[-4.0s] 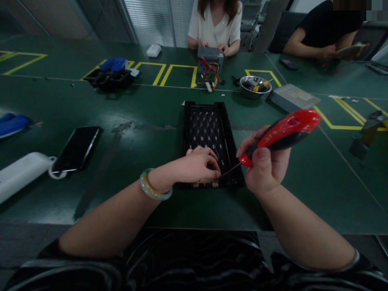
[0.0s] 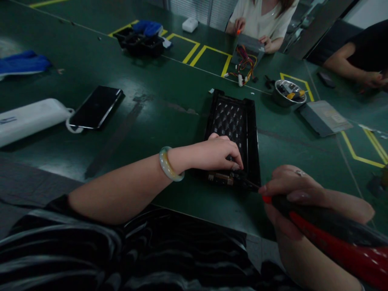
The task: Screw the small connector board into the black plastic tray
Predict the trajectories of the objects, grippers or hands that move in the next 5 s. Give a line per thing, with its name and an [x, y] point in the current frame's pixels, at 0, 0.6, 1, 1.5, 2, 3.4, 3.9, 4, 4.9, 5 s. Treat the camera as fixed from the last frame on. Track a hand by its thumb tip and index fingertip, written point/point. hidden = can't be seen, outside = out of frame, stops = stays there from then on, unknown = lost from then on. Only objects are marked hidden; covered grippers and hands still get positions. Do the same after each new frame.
red and black screwdriver: [315, 229] [320, 228] [330, 175] [335, 161] [331, 154] [314, 160] [316, 160] [316, 159] [320, 160] [321, 160]
left hand: [239, 168]/[240, 170] [238, 179]/[239, 177] [240, 179]/[239, 178] [240, 178]/[238, 178] [241, 178]/[239, 178] [242, 182]/[241, 178] stops
right hand: [296, 211]/[276, 198] [290, 225]/[290, 206] [314, 183]/[329, 161] [301, 170]/[292, 161] [304, 162]/[298, 144] [293, 167]/[302, 137] [309, 170]/[341, 126] [310, 170]/[339, 125] [296, 164]/[335, 123] [301, 164]/[332, 121]

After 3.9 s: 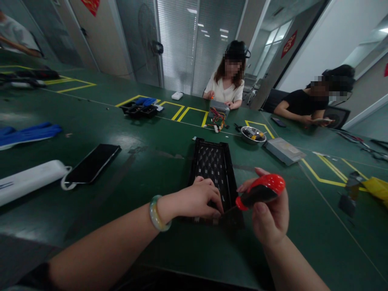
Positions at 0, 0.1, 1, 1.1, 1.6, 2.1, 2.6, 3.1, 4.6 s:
red and black screwdriver: [255, 194] [254, 194] [257, 194] [257, 193] [257, 193] [255, 192] [256, 192] [293, 190] [222, 184]
left hand: [224, 218]/[223, 215] [224, 218]/[224, 215] [223, 219]/[223, 215] [223, 219]/[223, 215] [224, 220]/[224, 216] [223, 221]/[223, 215] [223, 221]/[223, 216] [222, 222]/[222, 215] [226, 198]/[236, 193]
right hand: [253, 202]/[260, 171] [254, 202]/[258, 171] [247, 198]/[258, 169] [249, 198]/[257, 168] [250, 200]/[257, 167] [244, 201]/[251, 176] [245, 201]/[251, 177] [300, 190]/[298, 173] [225, 184]/[216, 177]

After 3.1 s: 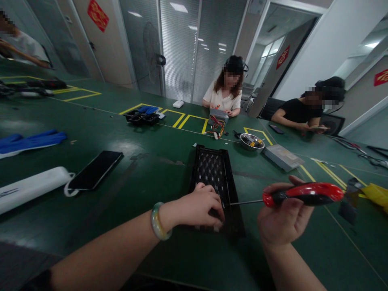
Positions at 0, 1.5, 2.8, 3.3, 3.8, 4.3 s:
red and black screwdriver: [290, 196] [222, 191] [217, 194] [216, 192] [216, 189] [216, 189]
left hand: [223, 229]/[223, 222] [227, 205]/[236, 200] [218, 206]/[225, 202] [218, 192]/[223, 192] [198, 164]/[198, 165] [199, 168]/[195, 157]
right hand: [295, 196]/[294, 179] [225, 191]/[216, 184] [221, 194]/[213, 188] [227, 189]/[215, 183] [231, 182]/[233, 176] [232, 183]/[230, 180]

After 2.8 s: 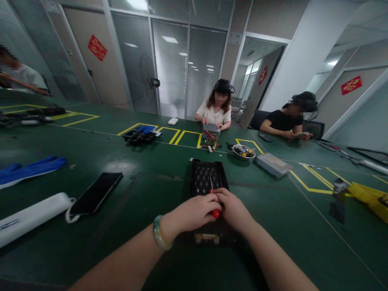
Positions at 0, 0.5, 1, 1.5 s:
left hand: [216, 217]/[222, 212] [215, 204]/[219, 204] [195, 178]/[195, 179] [196, 182]/[191, 171]
right hand: [218, 205]/[210, 200] [223, 200]/[212, 195] [226, 193]/[228, 186] [228, 194]/[226, 191]

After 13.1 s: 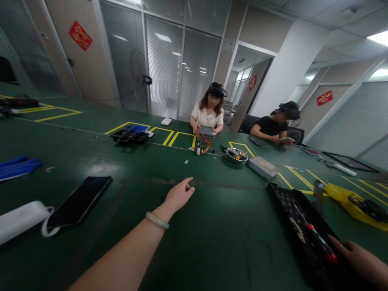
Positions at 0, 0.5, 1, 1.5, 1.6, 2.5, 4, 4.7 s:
black plastic tray: hidden [307, 231] [272, 217] [212, 209] stops
small connector board: [297, 230] [297, 230] [297, 230] [297, 230] [297, 230] [195, 206] [195, 204] [210, 202]
left hand: [193, 188]/[192, 178] [194, 187]/[192, 178] [194, 182]/[192, 178] [198, 185]/[199, 176] [198, 187]/[199, 178] [209, 208]/[207, 206] [204, 212]/[201, 198] [211, 211]/[215, 190]

